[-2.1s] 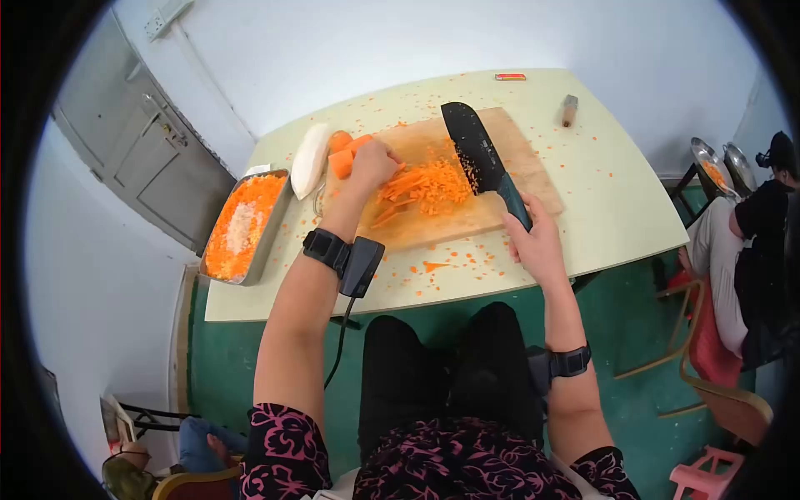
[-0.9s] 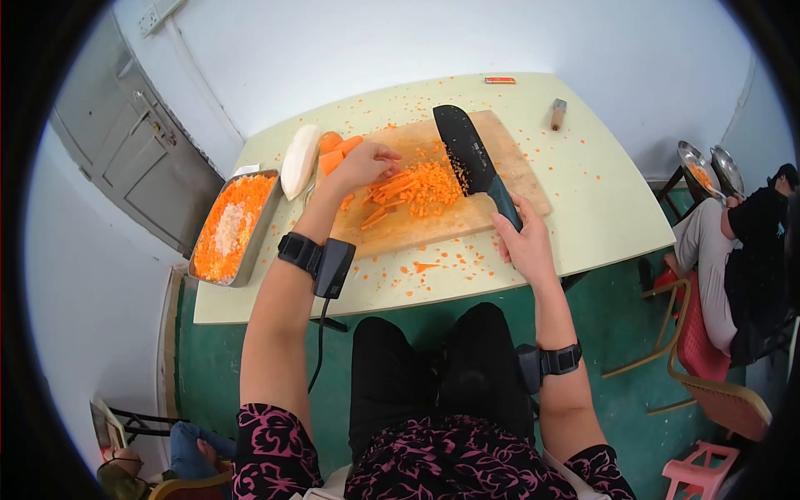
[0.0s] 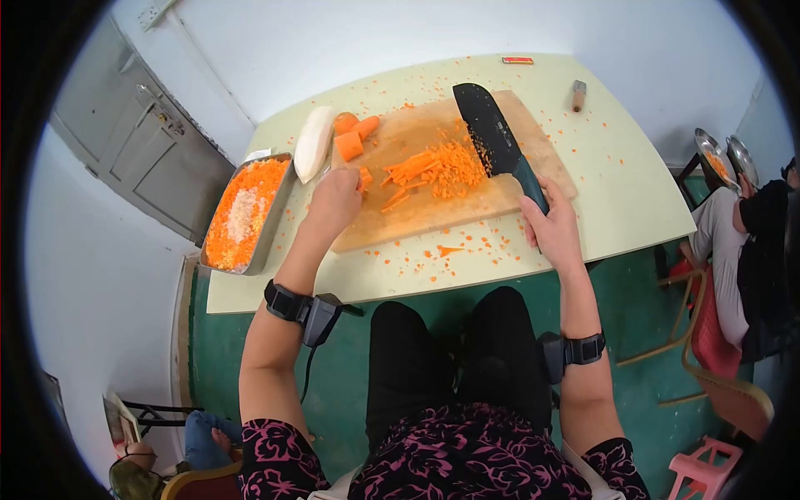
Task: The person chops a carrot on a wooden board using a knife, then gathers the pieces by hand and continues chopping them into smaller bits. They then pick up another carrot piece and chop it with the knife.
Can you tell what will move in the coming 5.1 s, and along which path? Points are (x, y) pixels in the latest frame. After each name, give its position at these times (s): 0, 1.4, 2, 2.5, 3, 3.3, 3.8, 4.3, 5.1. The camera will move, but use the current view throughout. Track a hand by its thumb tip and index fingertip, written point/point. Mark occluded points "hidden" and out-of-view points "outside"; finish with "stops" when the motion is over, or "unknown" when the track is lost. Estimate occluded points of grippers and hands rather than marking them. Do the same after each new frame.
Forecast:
black kitchen knife with teal handle: (498, 140) (501, 145) (501, 145) (503, 146) (502, 146) (501, 145) (500, 143) (443, 147) (429, 138)
left hand: (351, 189)/(353, 185) (416, 166)/(419, 158) (426, 270)/(436, 260) (417, 262)/(422, 249) (428, 250)/(436, 245) (454, 157)/(453, 155) (421, 175)/(409, 153) (421, 166)/(418, 160) (422, 168)/(419, 164)

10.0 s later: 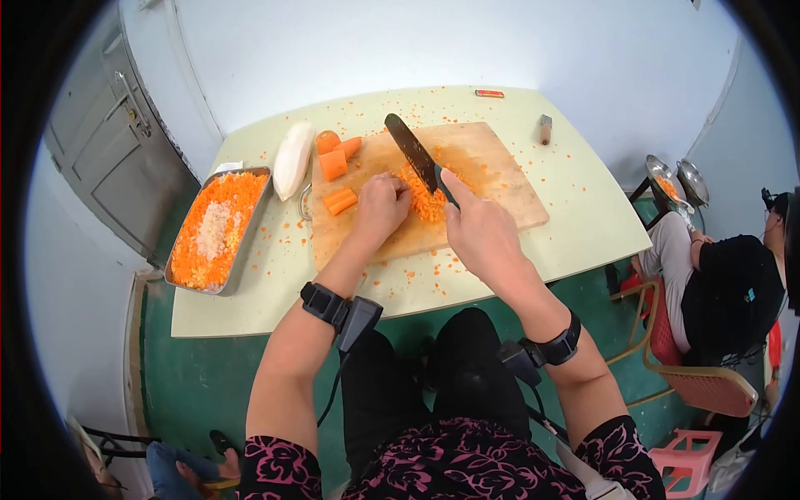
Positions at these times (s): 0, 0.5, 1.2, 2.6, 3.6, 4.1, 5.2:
black kitchen knife with teal handle: (418, 156) (417, 158) (421, 159) (416, 157) (416, 164) (413, 172) (412, 171)

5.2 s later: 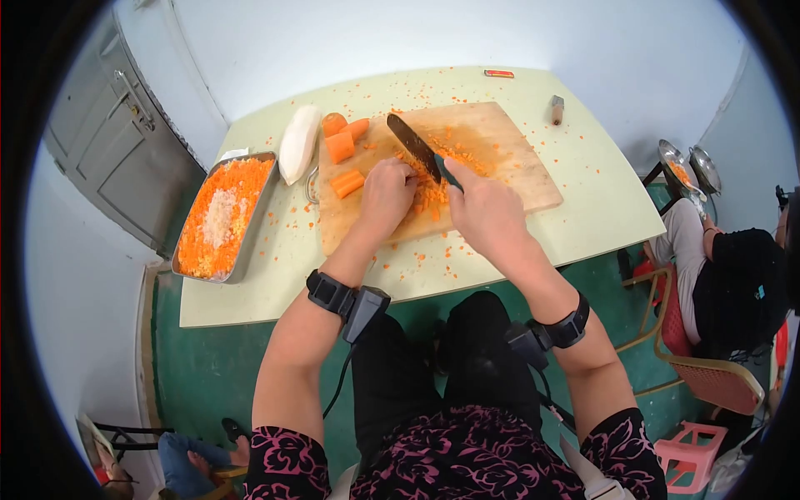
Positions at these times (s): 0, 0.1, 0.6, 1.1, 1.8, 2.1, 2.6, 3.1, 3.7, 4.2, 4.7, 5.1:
black kitchen knife with teal handle: (420, 150) (418, 138) (417, 147) (414, 151) (422, 139) (420, 142) (488, 141) (491, 148) (492, 149) (491, 149) (490, 151) (440, 143)
bunch of thin carrot strips: (416, 179) (416, 179) (416, 181) (415, 181) (414, 181) (415, 180) (405, 184) (390, 188) (391, 187) (395, 184) (404, 186) (409, 185)
left hand: (412, 179)/(411, 174) (412, 179)/(411, 175) (412, 179)/(410, 175) (411, 180)/(409, 175) (410, 180)/(409, 176) (410, 179)/(408, 175) (401, 159)/(400, 163) (367, 151)/(375, 147) (408, 161)/(407, 159) (402, 166)/(402, 166) (408, 180)/(405, 174) (408, 179)/(407, 174)
right hand: (455, 189)/(452, 161) (454, 187)/(451, 159) (453, 187)/(448, 159) (450, 190)/(447, 162) (458, 188)/(456, 158) (456, 191)/(453, 164) (513, 174)/(512, 159) (519, 193)/(515, 177) (516, 193)/(514, 179) (516, 194)/(514, 180) (510, 200)/(508, 189) (475, 204)/(477, 168)

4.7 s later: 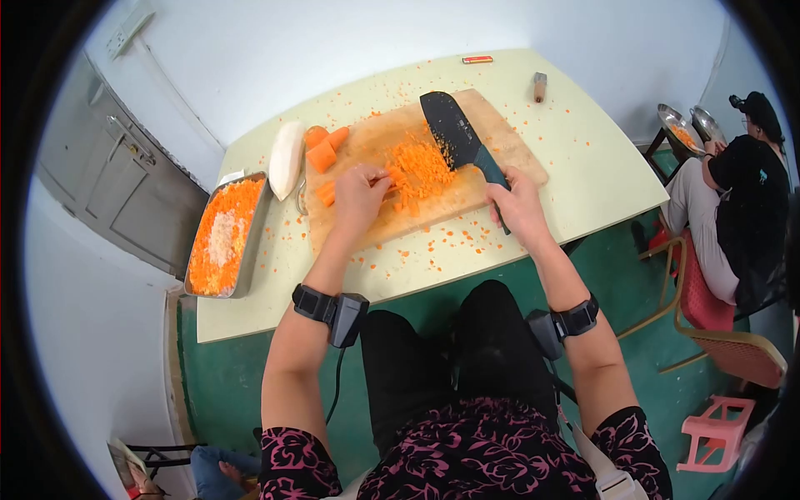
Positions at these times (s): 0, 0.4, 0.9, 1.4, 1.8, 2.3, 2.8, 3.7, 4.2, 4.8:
black kitchen knife with teal handle: (460, 140) (400, 141) (385, 146) (388, 155) (383, 149) (384, 147) (386, 154) (380, 156) (382, 156) (386, 155)
right hand: (487, 186)/(486, 175) (443, 195)/(441, 159) (430, 198)/(426, 162) (428, 194)/(423, 164) (425, 193)/(419, 161) (425, 187)/(423, 158) (426, 191)/(420, 163) (418, 193)/(413, 164) (420, 197)/(417, 167) (424, 194)/(420, 165)

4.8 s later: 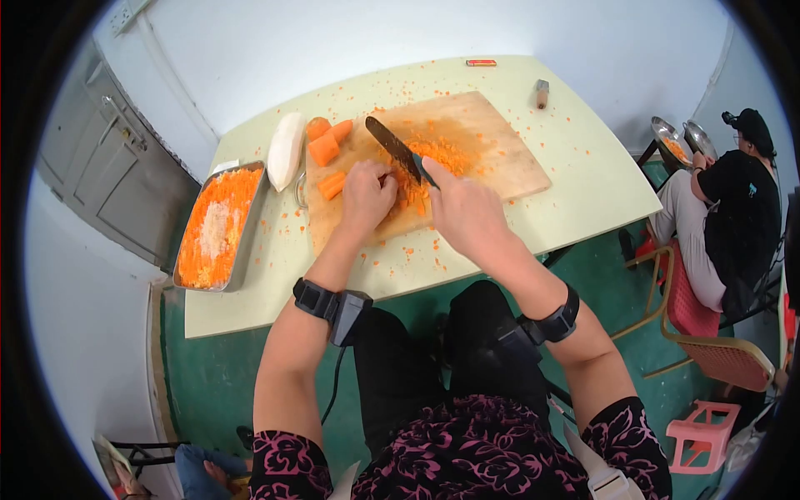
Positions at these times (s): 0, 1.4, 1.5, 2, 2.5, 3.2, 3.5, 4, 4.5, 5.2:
black kitchen knife with teal handle: (399, 150) (450, 139) (450, 140) (450, 138) (447, 138) (441, 141) (441, 139) (428, 140) (403, 152) (398, 141)
left hand: (389, 175)/(390, 171) (410, 187)/(411, 186) (409, 186)/(409, 186) (373, 167)/(370, 165) (387, 176)/(381, 164) (387, 160)/(385, 161) (392, 164)/(389, 165) (390, 180)/(382, 167) (388, 180)/(387, 178) (388, 179)/(385, 174)
right hand: (435, 192)/(431, 163) (486, 184)/(489, 168) (486, 185)/(488, 170) (484, 184)/(487, 171) (483, 186)/(485, 170) (481, 188)/(486, 182) (482, 191)/(487, 181) (464, 188)/(465, 159) (449, 203)/(442, 165) (440, 193)/(436, 158)

